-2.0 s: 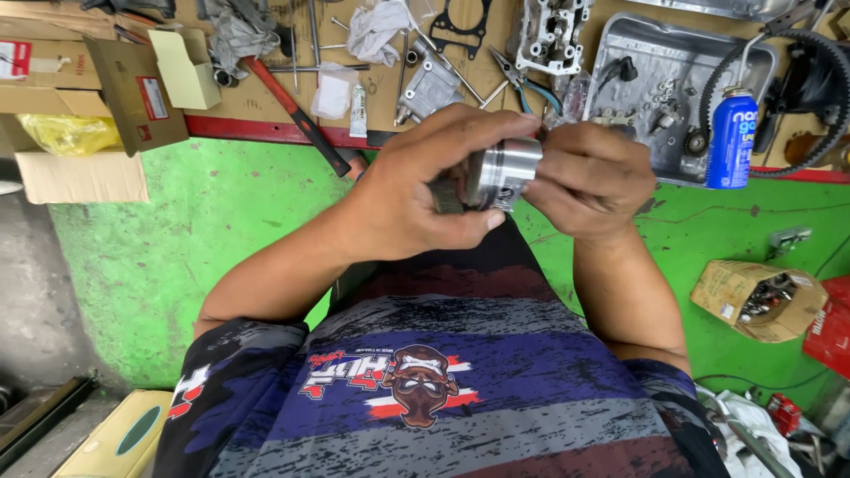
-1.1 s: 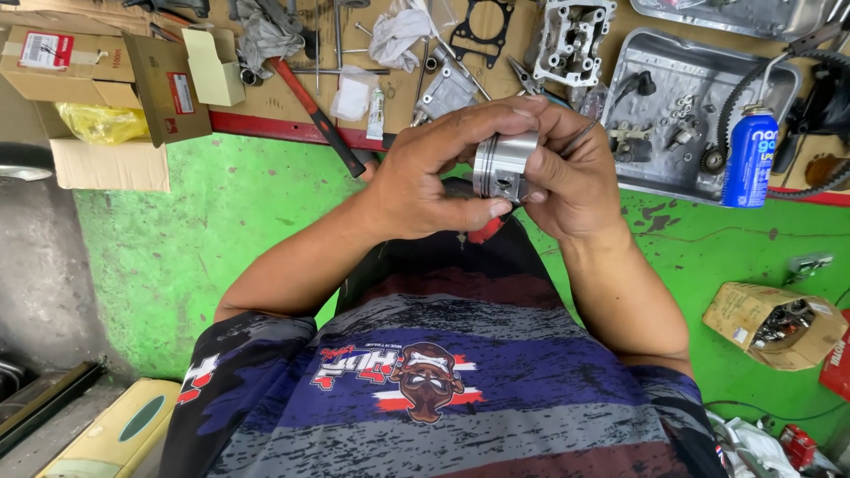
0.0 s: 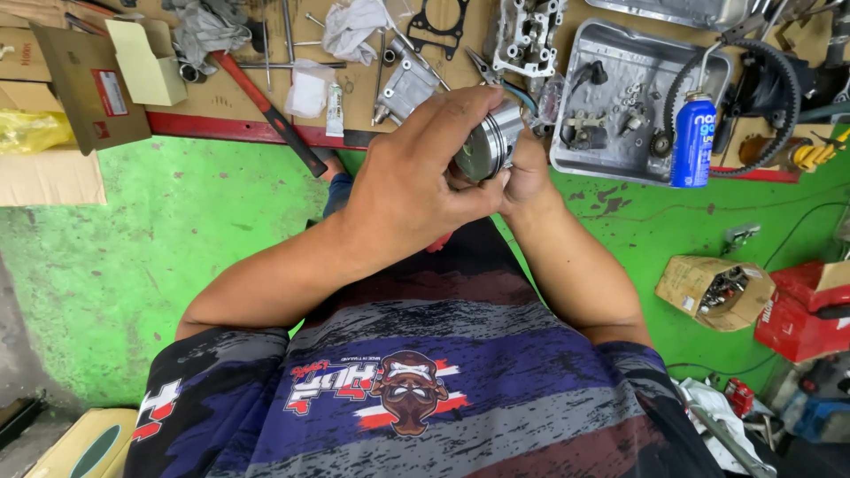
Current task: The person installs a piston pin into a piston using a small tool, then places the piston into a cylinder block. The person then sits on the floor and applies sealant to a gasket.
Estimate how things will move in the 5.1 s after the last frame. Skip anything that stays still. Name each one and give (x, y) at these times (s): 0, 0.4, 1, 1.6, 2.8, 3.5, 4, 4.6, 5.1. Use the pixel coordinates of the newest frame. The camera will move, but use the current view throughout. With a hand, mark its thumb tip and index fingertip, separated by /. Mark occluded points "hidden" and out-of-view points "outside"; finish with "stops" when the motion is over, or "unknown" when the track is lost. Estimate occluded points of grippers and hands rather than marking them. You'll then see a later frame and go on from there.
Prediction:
silver piston: (489, 142) (505, 149) (490, 117) (492, 113) (497, 91) (478, 128) (467, 76) (452, 64) (424, 10)
red-handled screwdriver: (441, 240) (441, 247) (434, 234) (441, 223) (578, 163) (572, 157) (527, 156) (480, 174) (449, 122)
left hand: (491, 174)/(495, 99) (498, 181)/(517, 107) (495, 153)/(495, 64) (501, 153)/(505, 59) (510, 138)/(514, 35) (464, 40)/(517, 88) (450, 27)/(491, 36) (421, 15)/(477, 12) outside
right hand: (475, 126)/(463, 116) (460, 125)/(451, 116) (459, 97)/(452, 94) (480, 94)/(471, 94) (566, 164)/(554, 113) (523, 158)/(518, 153) (530, 169)/(504, 138) (478, 188)/(450, 148) (456, 137)/(414, 122)

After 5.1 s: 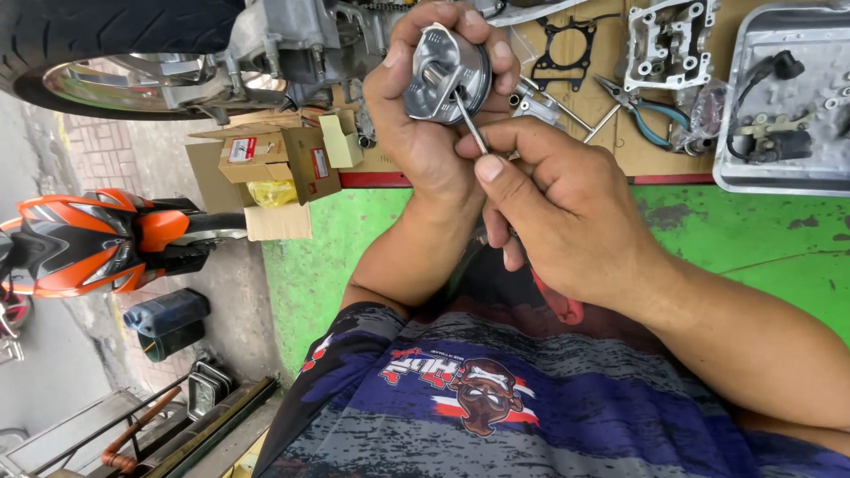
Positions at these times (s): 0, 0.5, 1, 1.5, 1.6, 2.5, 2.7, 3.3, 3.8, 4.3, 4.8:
silver piston: (448, 76) (429, 71) (414, 61) (407, 57) (406, 60) (409, 50) (422, 40) (426, 17) (484, 17) (511, 28) (489, 68)
red-handled screwdriver: (485, 151) (468, 145) (452, 137) (449, 132) (449, 133) (447, 122) (452, 111) (461, 109) (552, 145) (581, 144) (571, 187)
left hand: (404, 53)/(447, 26) (377, 44)/(429, 20) (370, 40)/(410, 13) (365, 34)/(401, 14) (364, 38)/(403, 16) (366, 23)/(405, 26) (377, 11)/(432, 10) outside outside outside outside/(556, 15)
right hand: (487, 163)/(460, 155) (472, 157)/(441, 147) (454, 149)/(427, 131) (452, 146)/(419, 128) (453, 146)/(418, 129) (449, 132)/(412, 108) (452, 124)/(420, 98) (464, 120)/(428, 98) (552, 161)/(519, 120) (584, 161)/(550, 113) (574, 205)/(551, 144)

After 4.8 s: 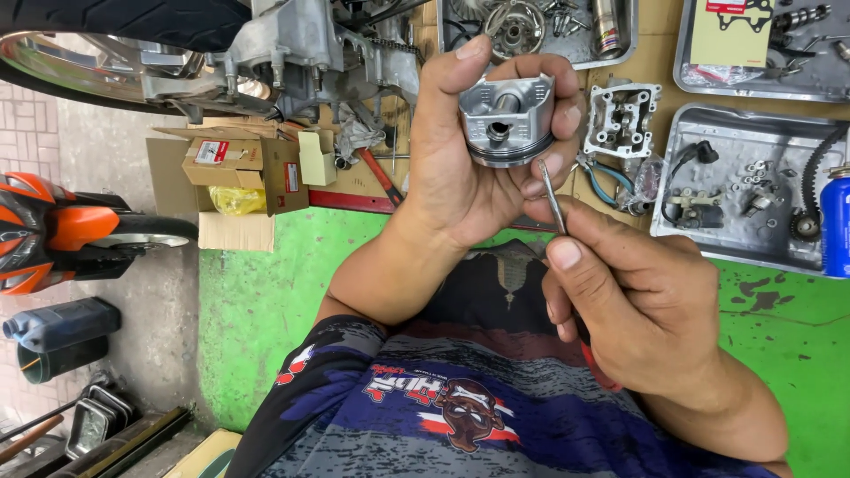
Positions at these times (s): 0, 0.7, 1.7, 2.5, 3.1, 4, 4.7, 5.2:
silver piston: (506, 119) (505, 134) (547, 110) (543, 109) (556, 157) (547, 211) (542, 208) (564, 213)
red-handled screwdriver: (562, 230) (567, 239) (637, 202) (629, 197) (701, 191) (607, 220) (597, 222) (620, 228)
left hand: (479, 47)/(568, 88) (492, 54)/(568, 123) (518, 101)/(569, 66) (553, 134)/(554, 58) (557, 200)/(581, 96) (539, 236)/(575, 167) (532, 226)/(566, 171) (588, 249)/(577, 156)
right hand: (563, 245)/(546, 191) (569, 257)/(555, 199) (633, 213)/(615, 169) (626, 211)/(608, 169) (698, 206)/(673, 182) (555, 216)/(586, 244) (543, 213)/(571, 242) (567, 224)/(573, 208)

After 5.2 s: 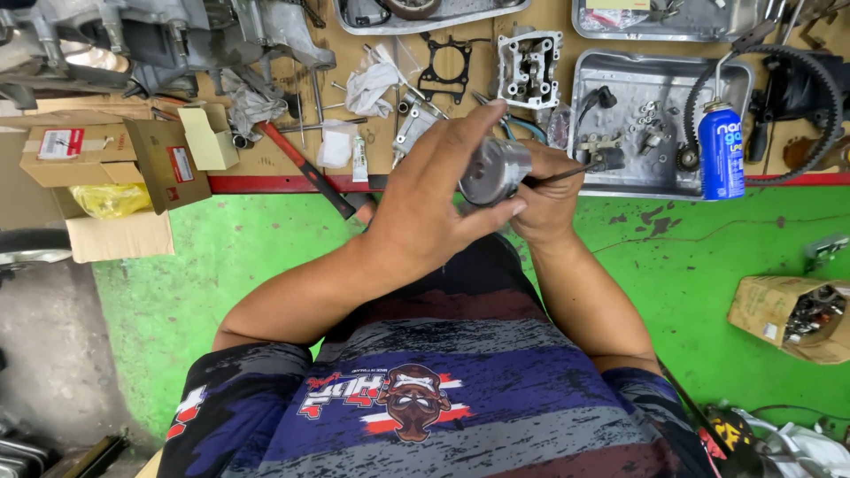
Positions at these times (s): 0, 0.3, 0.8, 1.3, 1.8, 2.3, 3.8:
silver piston: (493, 171) (496, 169) (498, 155) (493, 189) (470, 194) (445, 198) (340, 133)
red-handled screwdriver: (547, 179) (528, 198) (522, 196) (509, 216) (494, 212) (477, 188) (480, 136)
left hand: (520, 206)/(499, 107) (513, 206)/(513, 103) (515, 199)/(497, 89) (493, 218)/(499, 156) (467, 219)/(471, 162) (448, 212)/(445, 162) (352, 152)/(332, 116)
right hand: (496, 182)/(500, 164) (540, 162)/(515, 190) (538, 159)/(493, 130) (500, 175)/(498, 188) (481, 186)/(476, 191) (449, 199)/(445, 202) (477, 113)/(471, 102)

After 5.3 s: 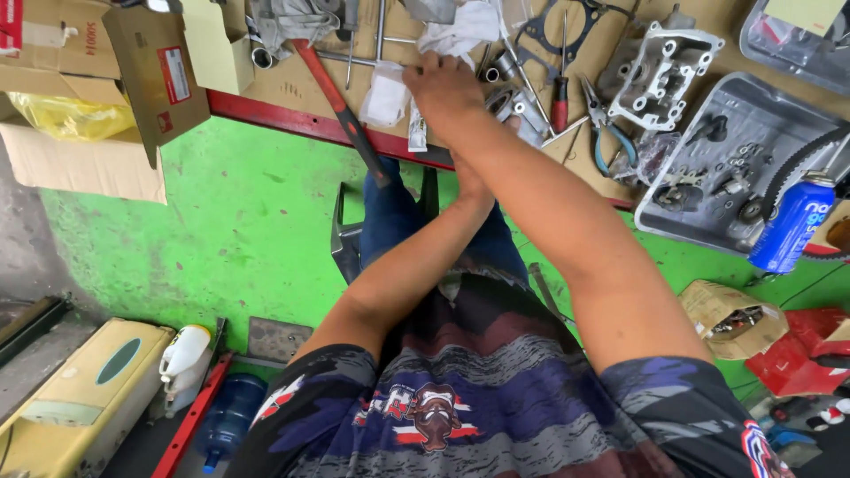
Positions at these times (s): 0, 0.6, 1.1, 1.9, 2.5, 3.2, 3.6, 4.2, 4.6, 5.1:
silver piston: hidden hidden (678, 211) (741, 298) outside (731, 291) (656, 278) (601, 200) (571, 227) (507, 216)
aluminium cylinder block: (515, 112) (517, 125) (507, 137) (646, 313) (636, 269) (510, 115) (503, 105) (514, 128) stops
left hand: (501, 125)/(443, 106) (501, 136)/(449, 97) (518, 179)/(449, 98) (571, 324)/(501, 203) (516, 221)/(668, 176) (466, 94)/(507, 105) (459, 84)/(499, 116) (470, 147)/(459, 142) (553, 226)/(555, 191) (509, 211)/(511, 190)
right hand: (440, 105)/(415, 73) (437, 110)/(425, 84) (650, 240)/(700, 196) (712, 314)/(770, 290) (816, 346)/outside (703, 295)/(765, 294) (635, 290)/(685, 277) (576, 218)/(622, 186) (563, 255)/(580, 190) (509, 246)/(523, 178)

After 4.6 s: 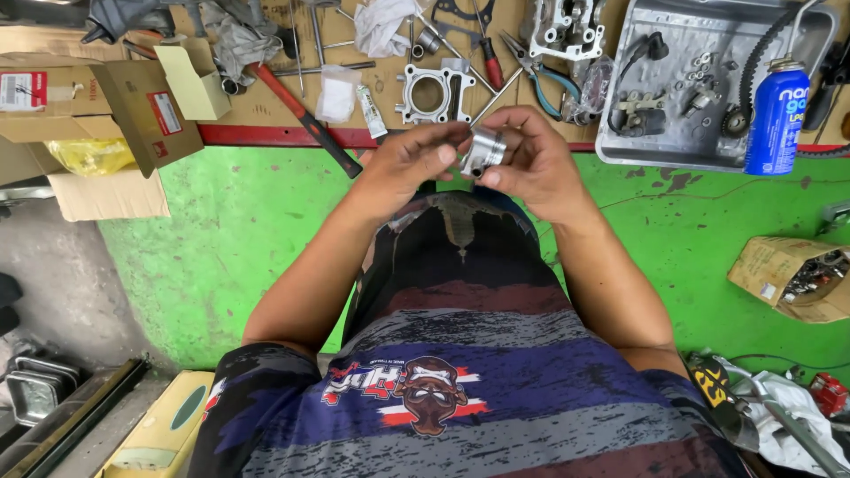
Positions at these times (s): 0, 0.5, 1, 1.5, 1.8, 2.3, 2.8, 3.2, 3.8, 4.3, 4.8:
silver piston: (483, 153) (445, 170) (416, 94) (425, 88) (426, 88) (428, 91) (425, 96) (469, 78) (605, 46) (613, 127) (539, 193)
aluminium cylinder block: (436, 93) (436, 93) (443, 92) (442, 94) (442, 94) (439, 96) (433, 100) (466, 73) (546, 64) (523, 70) (418, 84)
left hand: (454, 149)/(464, 125) (441, 162)/(446, 147) (430, 91)/(400, 76) (441, 88)/(412, 81) (451, 95)/(409, 84) (449, 117)/(408, 65) (432, 133)/(398, 76) (437, 123)/(422, 53) (381, 32)/outside (393, 147)/outside (354, 232)/(257, 11)
right hand: (479, 179)/(486, 119) (451, 195)/(456, 134) (462, 123)/(481, 75) (468, 130)/(484, 88) (465, 125)/(478, 79) (473, 112)/(479, 82) (465, 98)/(465, 92) (498, 73)/(501, 49) (677, 39)/(629, 12) (581, 331)/outside (507, 263)/(530, 140)

